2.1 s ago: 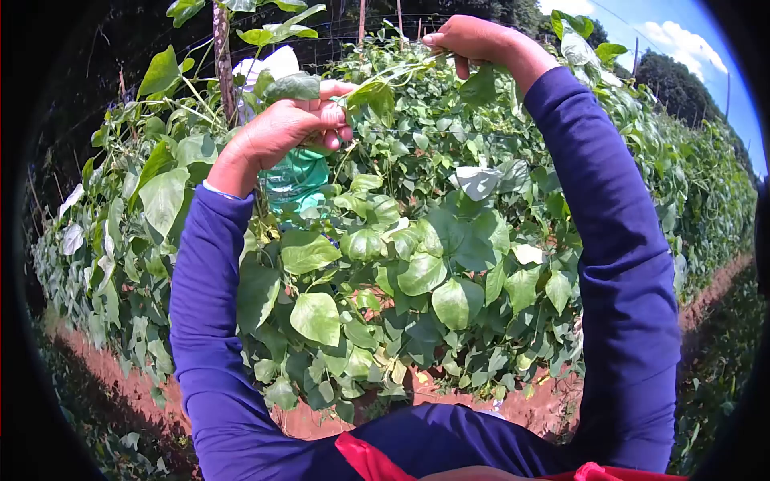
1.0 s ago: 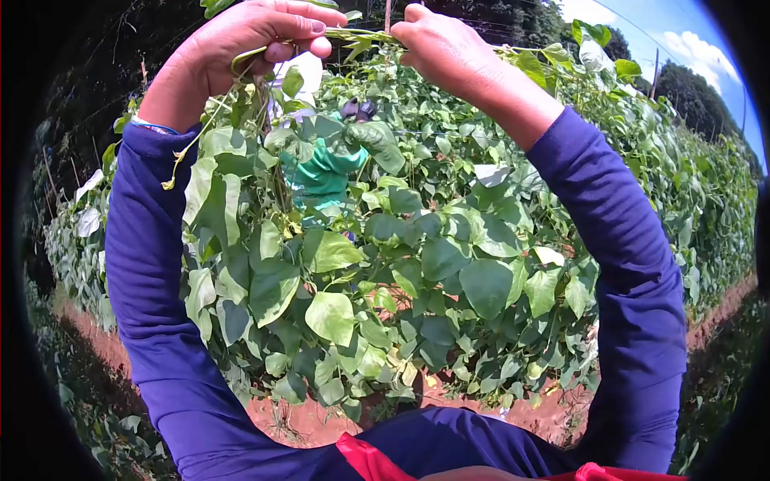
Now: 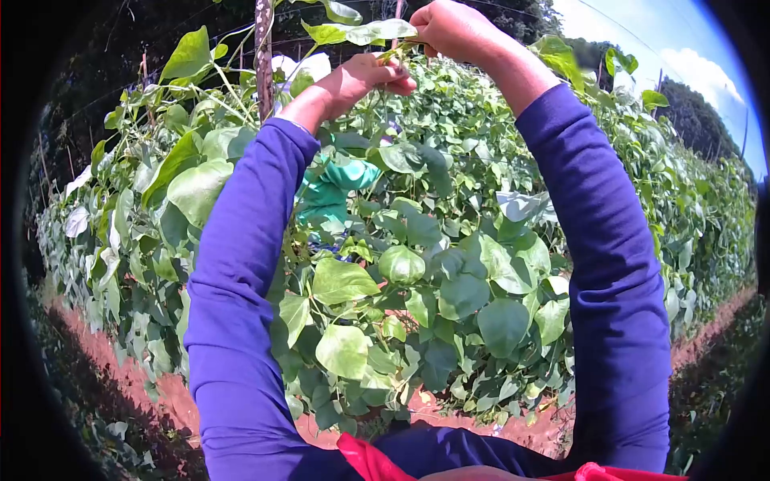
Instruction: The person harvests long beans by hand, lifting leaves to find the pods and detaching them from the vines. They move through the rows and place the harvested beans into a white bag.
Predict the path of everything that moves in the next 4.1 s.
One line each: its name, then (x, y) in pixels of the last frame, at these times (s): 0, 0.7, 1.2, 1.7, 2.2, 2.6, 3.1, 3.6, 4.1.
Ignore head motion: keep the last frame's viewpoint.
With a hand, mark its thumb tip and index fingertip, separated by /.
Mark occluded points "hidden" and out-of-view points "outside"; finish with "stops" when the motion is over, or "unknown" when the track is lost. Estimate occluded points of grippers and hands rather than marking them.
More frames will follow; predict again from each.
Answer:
leafy bean vine with a long tip: (397, 49) (545, 87) stops
thin bare bean vine shoot: hidden hidden hidden hidden hidden (626, 212) (633, 251) (633, 274) (566, 179)
left hand: (405, 72)/(407, 71) (287, 39)/(303, 32) (291, 5)/(289, 3) outside (341, 18)/(337, 21) (331, 25)/(318, 45) (312, 52)/(312, 54) (289, 30)/(301, 22) (263, 38)/(280, 26)
right hand: (414, 38)/(415, 41) (525, 415)/(520, 381) (556, 432)/(562, 405) (551, 448)/(559, 425) (641, 251)/(652, 234) (595, 257)/(602, 249) (618, 291)/(617, 282) (603, 306)/(604, 292) (521, 159)/(515, 146)

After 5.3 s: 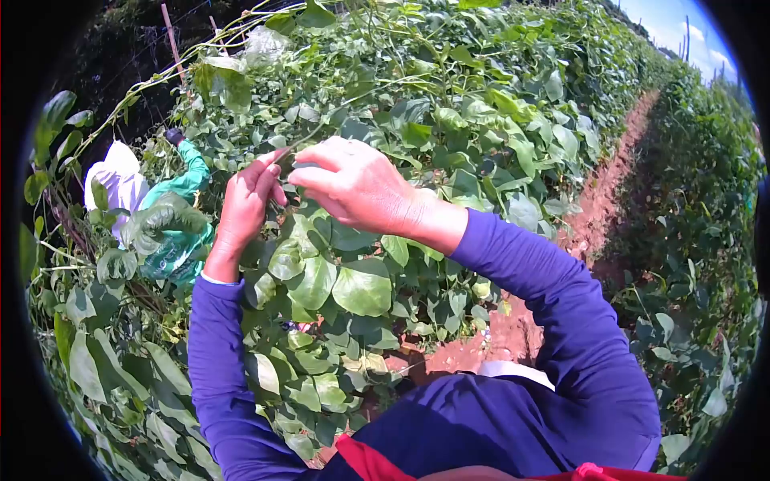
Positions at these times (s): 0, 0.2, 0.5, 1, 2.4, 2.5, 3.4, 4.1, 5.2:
thin bare bean vine shoot: (327, 120) (325, 101) (298, 105) (300, 105) hidden hidden hidden hidden hidden
left hand: (274, 165)/(282, 148) (250, 128)/(259, 114) (236, 96)/(234, 88) (246, 154)/(256, 130) (208, 148)/(219, 131) (203, 149)/(213, 130) (522, 365)/(514, 311) (573, 84)/(572, 73) (519, 39)/(504, 39)
right hand: (319, 193)/(306, 179) (454, 252)/(445, 235) (561, 294)/(561, 279) (610, 318)/(612, 308) (516, 367)/(514, 355) (509, 370)/(505, 357) (576, 357)/(570, 346) (603, 257)/(599, 250) (647, 199)/(642, 192)

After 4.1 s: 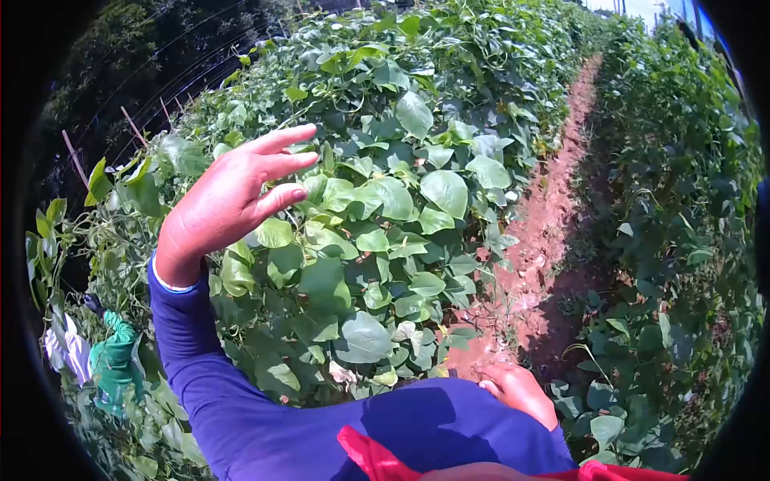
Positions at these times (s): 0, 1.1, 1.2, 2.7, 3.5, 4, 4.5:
bean vine shoot with small leaves: hidden (330, 66) (326, 63) (342, 86) (367, 134) (381, 137) (359, 95)
left hand: (298, 193)/(311, 156) (336, 74)/(314, 85) (334, 70)/(318, 80) (352, 93)/(345, 94) (366, 140)/(365, 135) (409, 133)/(404, 131) (358, 99)/(351, 97)
right hand: (485, 385)/(483, 371) (583, 255)/(575, 243) (577, 264)/(570, 252) (565, 272)/(558, 260) (541, 254)/(533, 243) (370, 99)/(366, 99) (370, 98)/(362, 98)

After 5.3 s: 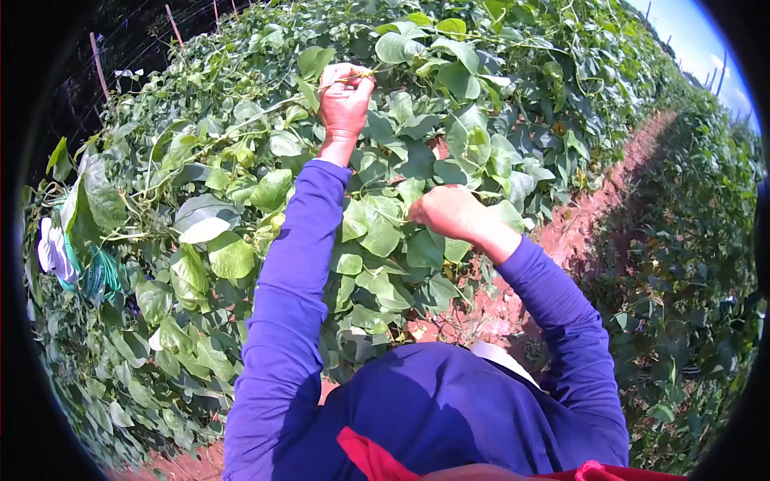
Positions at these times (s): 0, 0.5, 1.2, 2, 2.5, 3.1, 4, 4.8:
bean vine shoot with small leaves: (391, 156) (410, 160) (289, 114) (238, 136) (156, 189) (185, 181) hidden hidden
left hand: (371, 76)/(368, 70) (428, 170)/(425, 155) (196, 229)/(229, 225) (271, 141)/(238, 131) (139, 203)/(158, 208) (208, 196)/(202, 180) (202, 311)/(209, 272) (372, 480)/(370, 480)
right hand: (427, 218)/(422, 215) (414, 306)/(394, 296) (247, 159)/(243, 152) (236, 130)/(247, 121) (187, 176)/(176, 174) (183, 161)/(190, 154) (148, 158)/(144, 152) (280, 356)/(261, 315)

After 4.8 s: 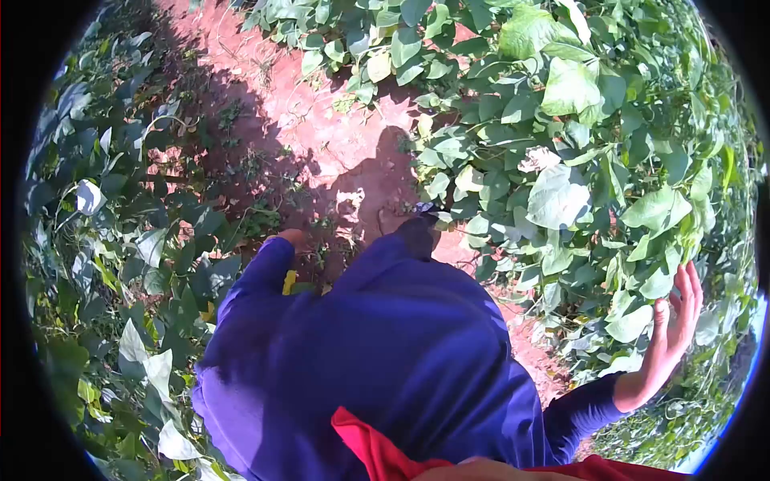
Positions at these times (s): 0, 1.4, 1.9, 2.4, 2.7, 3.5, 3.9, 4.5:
left hand: (313, 244)/(310, 238) outside outside outside unknown
right hand: (670, 293)/(687, 263) (428, 59)/(449, 26) outside outside outside unknown

